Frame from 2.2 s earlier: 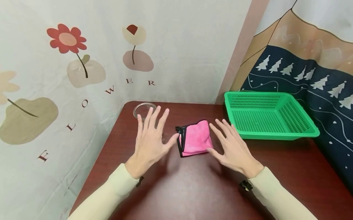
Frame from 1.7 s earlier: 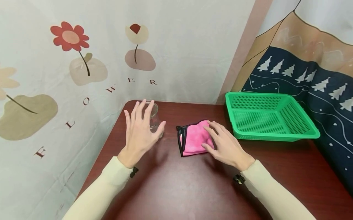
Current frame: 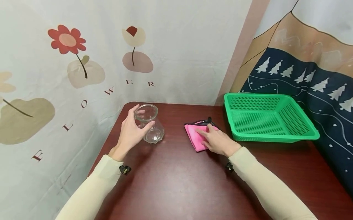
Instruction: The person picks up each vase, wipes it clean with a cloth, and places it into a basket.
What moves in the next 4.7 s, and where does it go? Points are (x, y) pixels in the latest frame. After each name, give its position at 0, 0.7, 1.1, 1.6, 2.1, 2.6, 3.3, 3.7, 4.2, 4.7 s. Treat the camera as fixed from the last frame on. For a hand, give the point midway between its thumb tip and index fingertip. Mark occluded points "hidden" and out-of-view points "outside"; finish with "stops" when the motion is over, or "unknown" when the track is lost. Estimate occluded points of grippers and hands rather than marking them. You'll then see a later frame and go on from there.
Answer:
pink cloth with black trim: (201, 136) (199, 136) (199, 135) (198, 134) (196, 133) (193, 131) (184, 126) (177, 125) (170, 126) (167, 127)
left hand: (141, 113) (148, 114) (150, 115) (150, 115) (150, 115) (149, 115) stops
right hand: (194, 137) (192, 137) (191, 136) (191, 135) (193, 133) (188, 129) (179, 121) (172, 119) (164, 120) (160, 123)

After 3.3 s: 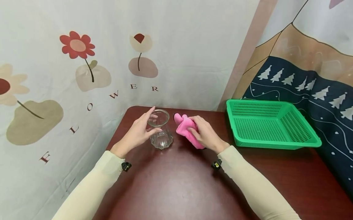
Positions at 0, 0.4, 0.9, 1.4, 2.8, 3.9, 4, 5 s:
pink cloth with black trim: (188, 130) (180, 128) (173, 129) (170, 131) (175, 140) stops
right hand: (182, 125) (175, 122) (167, 124) (163, 126) (168, 136) (169, 137) (170, 136) (170, 133)

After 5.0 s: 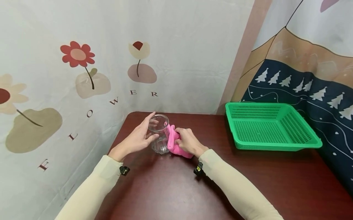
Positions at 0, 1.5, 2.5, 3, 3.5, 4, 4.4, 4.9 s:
pink cloth with black trim: (176, 143) (173, 133) (171, 134) (172, 137) (173, 141) (177, 145) stops
right hand: (170, 137) (166, 126) (164, 129) (164, 132) (165, 135) (169, 140) (171, 142) (172, 143)

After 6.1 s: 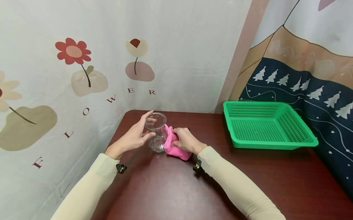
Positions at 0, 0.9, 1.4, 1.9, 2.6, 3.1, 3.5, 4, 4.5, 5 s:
pink cloth with black trim: (175, 145) (173, 142) (171, 138) (169, 135) (169, 135) (169, 137) (171, 140) (173, 142) (174, 143) (175, 144)
right hand: (166, 140) (163, 134) (162, 130) (161, 126) (161, 126) (161, 130) (162, 132) (164, 135) (165, 136) (166, 139)

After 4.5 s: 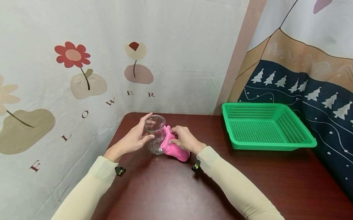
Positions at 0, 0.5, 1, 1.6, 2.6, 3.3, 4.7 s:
right hand: (164, 138) (165, 141) (166, 144) (167, 144) (165, 141) (165, 140) (162, 131)

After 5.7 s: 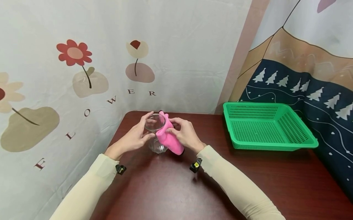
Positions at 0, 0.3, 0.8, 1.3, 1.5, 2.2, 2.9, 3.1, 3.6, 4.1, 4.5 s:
pink cloth with black trim: (169, 134) (168, 135) (169, 138) (171, 141) (172, 142) (175, 145) (175, 145) (175, 145) (175, 145) (175, 144) (173, 143)
right hand: (162, 126) (161, 127) (160, 130) (162, 134) (163, 135) (167, 141) (168, 142) (168, 141) (168, 140) (166, 137) (165, 134)

